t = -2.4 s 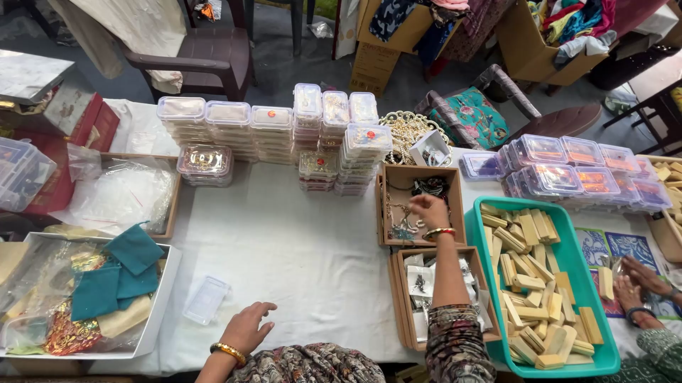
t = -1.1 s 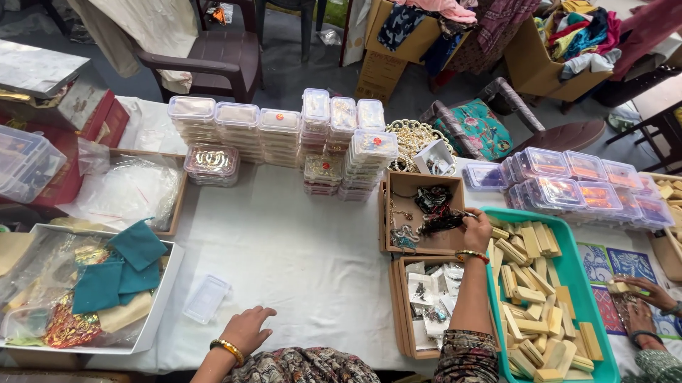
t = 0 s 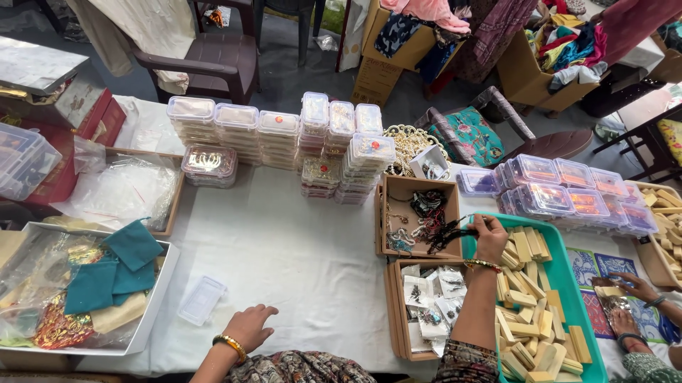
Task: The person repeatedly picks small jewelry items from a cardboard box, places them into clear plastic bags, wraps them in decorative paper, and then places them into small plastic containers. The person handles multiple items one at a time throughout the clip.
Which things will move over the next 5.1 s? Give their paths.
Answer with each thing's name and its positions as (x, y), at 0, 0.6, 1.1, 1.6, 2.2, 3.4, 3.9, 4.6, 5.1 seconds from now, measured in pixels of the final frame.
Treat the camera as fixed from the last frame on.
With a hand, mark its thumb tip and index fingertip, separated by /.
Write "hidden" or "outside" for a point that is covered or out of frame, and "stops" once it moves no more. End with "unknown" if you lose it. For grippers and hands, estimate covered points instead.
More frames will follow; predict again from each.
black bead necklace: (449, 233) (433, 241) stops
pale bead necklace: hidden (425, 223) (419, 223) (328, 250) (325, 286) (284, 305) (294, 304) (295, 298) (291, 299)
white pearl necklace: hidden hidden hidden (421, 230) (421, 230) (421, 230) (442, 220) (442, 238) (425, 237)
left hand: (272, 331)/(274, 313) (267, 335)/(270, 316) (282, 311)/(283, 297) (310, 243)/(327, 240) (318, 265)/(321, 260) (279, 287)/(290, 286) (289, 286)/(300, 286) stops
right hand: (477, 214)/(477, 215) (407, 242)/(413, 236) (427, 219)/(430, 219) (344, 252)/(346, 248) (331, 268)/(321, 266) (450, 227)/(448, 218) (465, 210)/(479, 199) (473, 227)/(467, 208) (442, 227)/(440, 225)

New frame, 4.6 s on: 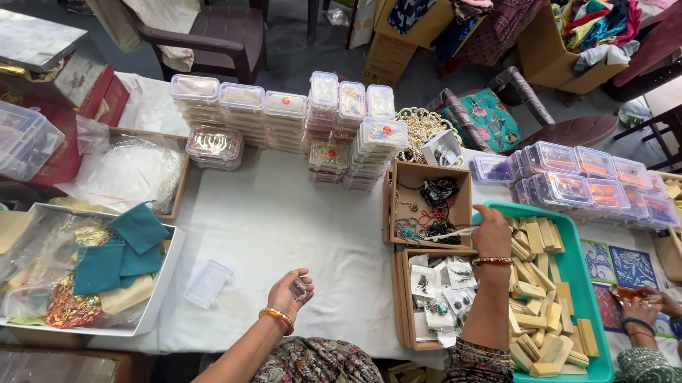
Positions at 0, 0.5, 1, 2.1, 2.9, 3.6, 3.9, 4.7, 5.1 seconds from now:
pale bead necklace: (298, 287) (295, 288) (293, 286) (294, 286) (293, 281) (294, 285) (294, 287) (301, 271) (312, 261)
white pearl necklace: (450, 233) (432, 230) (446, 226) (296, 283) (293, 279) (294, 283) (294, 285) (301, 270) (313, 261)
left hand: (294, 272)/(305, 272) (292, 272)/(303, 273) (283, 269)/(299, 271) (290, 275)/(296, 266) (279, 265)/(290, 261) (285, 267)/(297, 269) (286, 268)/(298, 271) (291, 256)/(303, 259) (317, 263)/(310, 244)
right hand: (483, 223)/(477, 202) (450, 220)/(448, 218) (454, 208)/(456, 208) (316, 264)/(310, 256) (299, 266)/(296, 261) (396, 222)/(396, 218) (453, 209)/(456, 205) (335, 252)/(330, 245) (319, 246)/(307, 240)

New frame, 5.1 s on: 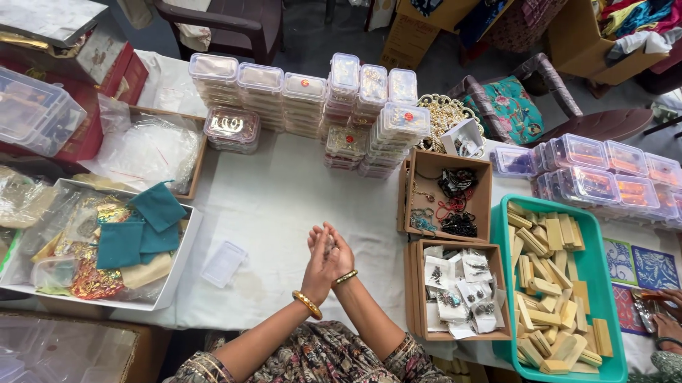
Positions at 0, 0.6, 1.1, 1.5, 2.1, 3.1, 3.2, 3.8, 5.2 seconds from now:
pale bead necklace: (329, 246) (315, 249) (303, 251) (293, 253) (289, 254) (281, 266) (290, 268) (321, 284) (345, 289)
white pearl necklace: (329, 246) (315, 249) (303, 251) (293, 253) (289, 254) (281, 266) (290, 268) (321, 284) (345, 289)
small clear plastic bag: hidden hidden hidden hidden hidden hidden (161, 130) (295, 227) (297, 241)
left hand: (335, 248)/(327, 229) (294, 239)/(302, 235) (309, 238)/(282, 234) (207, 235)/(206, 226) (167, 178)/(168, 176) (177, 129)/(178, 131) (164, 132)/(162, 132) (279, 242)/(288, 240) (328, 252)/(324, 236)
right hand: (336, 231)/(324, 224) (303, 248)/(294, 239) (303, 236)/(290, 234) (296, 239)/(286, 240) (291, 240)/(285, 243) (287, 251)/(280, 253) (292, 254)/(285, 255) (326, 269)/(319, 269) (348, 276)/(340, 274)

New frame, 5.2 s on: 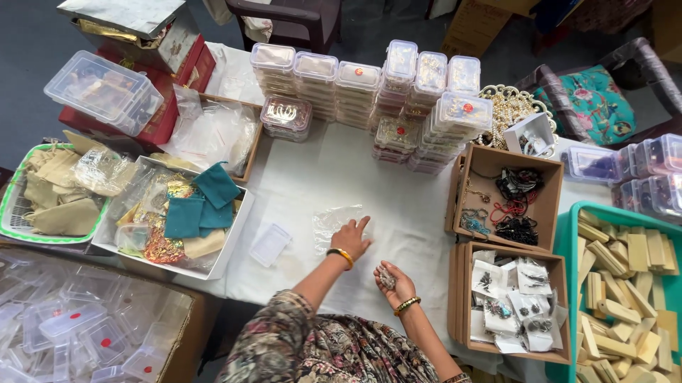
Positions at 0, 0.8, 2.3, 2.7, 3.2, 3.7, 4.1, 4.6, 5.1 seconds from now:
pale bead necklace: (386, 278) (385, 278) (370, 264) (369, 254) (366, 252) (353, 240) hidden hidden hidden
white pearl necklace: (386, 278) (385, 278) (370, 264) (369, 254) (366, 252) (353, 240) hidden hidden hidden
small clear plastic bag: (340, 227) (338, 219) (348, 236) (350, 237) (354, 239) (348, 237) (341, 248) (353, 246) (359, 241)
left hand: (370, 239)/(367, 223) (355, 250)/(358, 235) (360, 252)/(358, 251) (357, 254)/(356, 251) (349, 258)/(355, 250) (350, 264)/(351, 259) (333, 240)/(336, 242) (357, 248)/(357, 243) (346, 239)/(350, 233)
right hand: (389, 265)/(382, 262) (386, 265)/(378, 264) (377, 252)/(367, 249) (371, 256)/(372, 245) (376, 268)/(379, 256) (385, 263)/(370, 244) (365, 258)/(362, 229) (359, 242)/(363, 236) (368, 247)/(373, 241)

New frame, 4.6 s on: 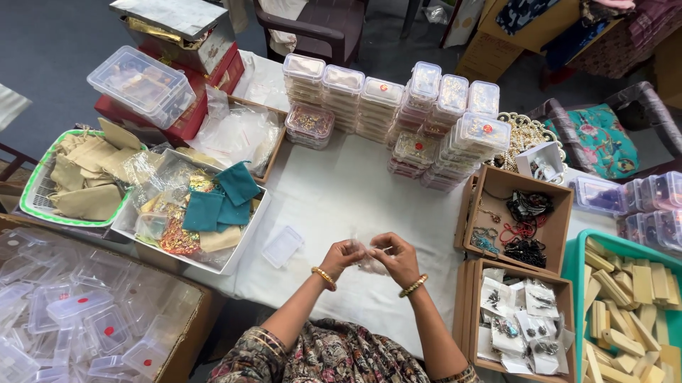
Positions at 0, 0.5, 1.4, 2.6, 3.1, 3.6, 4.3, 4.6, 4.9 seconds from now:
small clear plastic bag: (364, 253) (372, 248) (366, 260) (383, 258) (384, 258) (381, 267) (366, 264) (381, 254) (374, 260)
left hand: (367, 256)/(367, 251) (359, 245)/(363, 240) (353, 274)/(353, 274) (377, 260)/(377, 260) (380, 245)/(385, 249) (369, 257)/(384, 253) (357, 253)/(365, 251) (364, 250)/(372, 253) (372, 258)/(374, 253)
right hand: (371, 249)/(375, 244) (382, 253)/(388, 248) (380, 275)/(382, 274) (383, 258)/(390, 241) (392, 251)/(394, 247) (396, 260)/(395, 256) (375, 278)/(375, 257) (388, 259)/(386, 258) (379, 264)/(386, 251)

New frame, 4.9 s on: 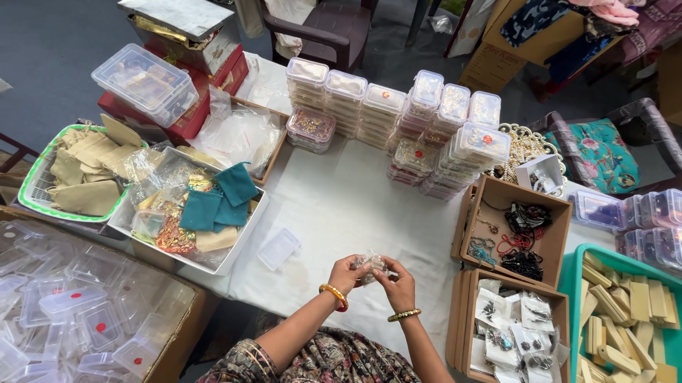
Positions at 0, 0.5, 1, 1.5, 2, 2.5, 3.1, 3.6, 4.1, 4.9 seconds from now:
small clear plastic bag: (370, 266) (368, 273) (351, 270) (317, 257) (314, 253) (307, 250) (354, 248) (392, 285) (375, 283) (364, 266)
shiny green-gold pouch: hidden hidden hidden hidden hidden (196, 183) (237, 147) (343, 237) stops
left hand: (368, 264)/(370, 259) (370, 272)/(370, 264) (354, 262)/(351, 259) (322, 254)/(319, 251) (234, 217)/(235, 210) (202, 180)/(194, 185) (267, 178)/(265, 174) (350, 279)/(350, 266) (354, 264)/(352, 262) (353, 270)/(353, 264)
right hand: (375, 270)/(382, 257) (379, 270)/(380, 259) (360, 262)/(360, 262) (326, 256)/(317, 252) (317, 247)/(311, 244) (309, 245)/(306, 241) (356, 246)/(353, 240) (396, 282)/(393, 275) (379, 282)/(382, 277) (359, 269)/(364, 260)

